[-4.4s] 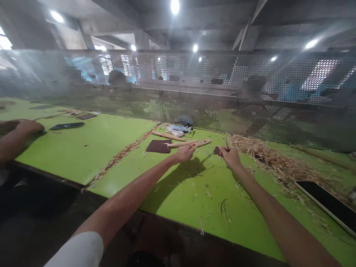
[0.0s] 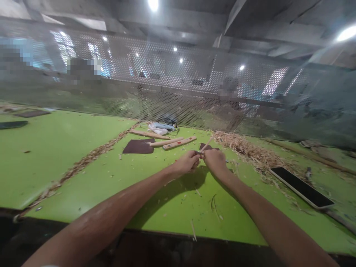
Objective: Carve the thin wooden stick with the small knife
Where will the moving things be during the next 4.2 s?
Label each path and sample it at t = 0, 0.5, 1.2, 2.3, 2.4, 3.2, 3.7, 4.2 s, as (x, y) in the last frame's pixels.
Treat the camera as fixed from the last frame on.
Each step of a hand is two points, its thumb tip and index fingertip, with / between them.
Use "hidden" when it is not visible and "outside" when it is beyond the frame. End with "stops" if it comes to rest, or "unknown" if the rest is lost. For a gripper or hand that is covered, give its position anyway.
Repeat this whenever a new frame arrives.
small carving knife: (201, 153) (222, 143) (205, 150) (207, 148) (208, 148) (214, 146) (209, 150) (203, 152)
right hand: (206, 154)/(206, 157) (224, 146)/(225, 149) (209, 151)/(208, 153) (209, 147)/(209, 152) (210, 147)/(210, 150) (215, 147)/(217, 150) (212, 150)/(212, 155) (208, 154)/(207, 158)

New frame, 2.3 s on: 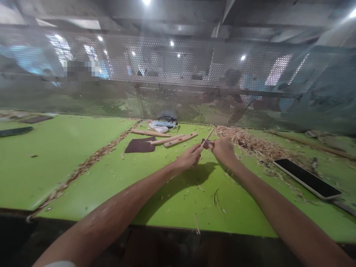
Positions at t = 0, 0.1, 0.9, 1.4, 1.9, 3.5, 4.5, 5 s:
small carving knife: (209, 143) (209, 144) (215, 141) (210, 145) (204, 148) (205, 148) (202, 148) (202, 147)
left hand: (204, 148)/(205, 151) (203, 151)/(204, 154) (207, 151)/(206, 154) (206, 154)/(207, 157) (207, 150)/(204, 155) (212, 154)/(202, 158) (204, 154)/(197, 157) (202, 155)/(200, 159)
right hand: (210, 143)/(210, 147) (211, 142)/(211, 145) (216, 142)/(218, 145) (213, 145)/(213, 151) (209, 150)/(209, 154) (210, 150)/(210, 153) (206, 150)/(207, 156) (207, 148)/(206, 151)

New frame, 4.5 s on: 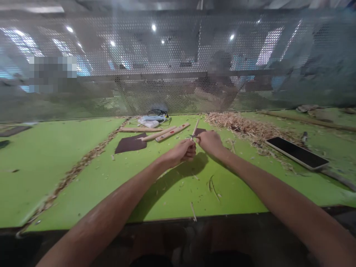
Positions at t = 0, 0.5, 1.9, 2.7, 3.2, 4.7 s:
thin wooden stick: (195, 131) (195, 133) (201, 140) (196, 136) (198, 138) (199, 138)
small carving knife: (195, 136) (195, 136) (218, 127) (201, 135) (212, 130) (209, 130)
left hand: (197, 142)/(190, 146) (195, 144)/(193, 149) (198, 148)/(196, 155) (194, 142)/(193, 150) (196, 145)/(195, 152) (197, 143)/(196, 149)
right hand: (200, 138)/(201, 144) (200, 136)/(200, 140) (221, 130)/(224, 130) (205, 135)/(204, 139) (214, 129)/(216, 131) (208, 132)/(210, 134)

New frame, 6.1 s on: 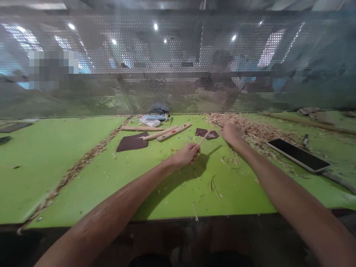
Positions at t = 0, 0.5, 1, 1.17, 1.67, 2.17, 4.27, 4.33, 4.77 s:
small carving knife: (220, 128) (196, 138) (210, 127) (217, 127) (195, 139) (216, 129) (209, 131) (201, 136) (196, 139)
right hand: (219, 131)/(223, 131) (201, 140)/(203, 143) (215, 132)/(218, 132) (216, 131)/(219, 132) (202, 140)/(202, 142) (216, 131)/(219, 132) (209, 133)/(213, 137) (204, 137)/(207, 141) (204, 140)/(204, 143)

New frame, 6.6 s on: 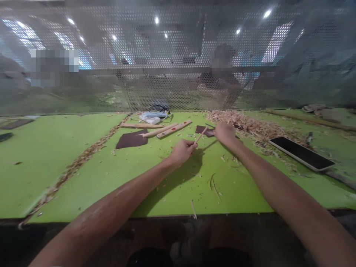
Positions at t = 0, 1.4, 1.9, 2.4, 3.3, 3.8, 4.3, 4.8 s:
thin wooden stick: (200, 136) (199, 135) (198, 136) (202, 131) (187, 125) (204, 133) (199, 124) (199, 126)
small carving knife: hidden (210, 130) (213, 129) (216, 128) (212, 136) (228, 124) (198, 131) (197, 132)
left hand: (197, 144)/(198, 150) (197, 142)/(198, 148) (198, 144)/(198, 150) (200, 144)/(205, 138) (191, 128)/(193, 129) (199, 141)/(196, 142) (204, 134)/(197, 142) (202, 136)/(196, 142)

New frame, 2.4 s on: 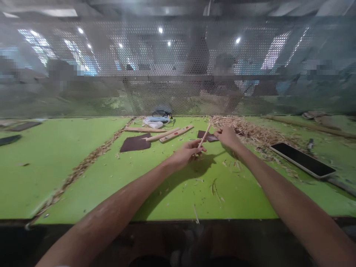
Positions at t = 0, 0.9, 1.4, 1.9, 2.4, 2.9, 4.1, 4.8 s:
thin wooden stick: (204, 136) (189, 130) (206, 138) (202, 130) (201, 131) (207, 138) (210, 135) (198, 134)
small carving knife: (217, 133) (213, 141) (229, 130) (200, 136) (199, 137) (226, 123) (230, 128) (206, 133)
left hand: (202, 149)/(206, 143) (193, 133)/(196, 134) (201, 146)/(198, 146) (206, 139)/(200, 147) (204, 141)/(199, 147) (208, 148)/(206, 154) (191, 143)/(199, 138) (199, 141)/(201, 144)
right hand: (215, 132)/(217, 138) (196, 147)/(201, 151) (212, 130)/(215, 135) (205, 134)/(206, 140) (206, 134)/(206, 137) (228, 124)/(225, 124) (213, 137)/(212, 133) (198, 131)/(207, 140)

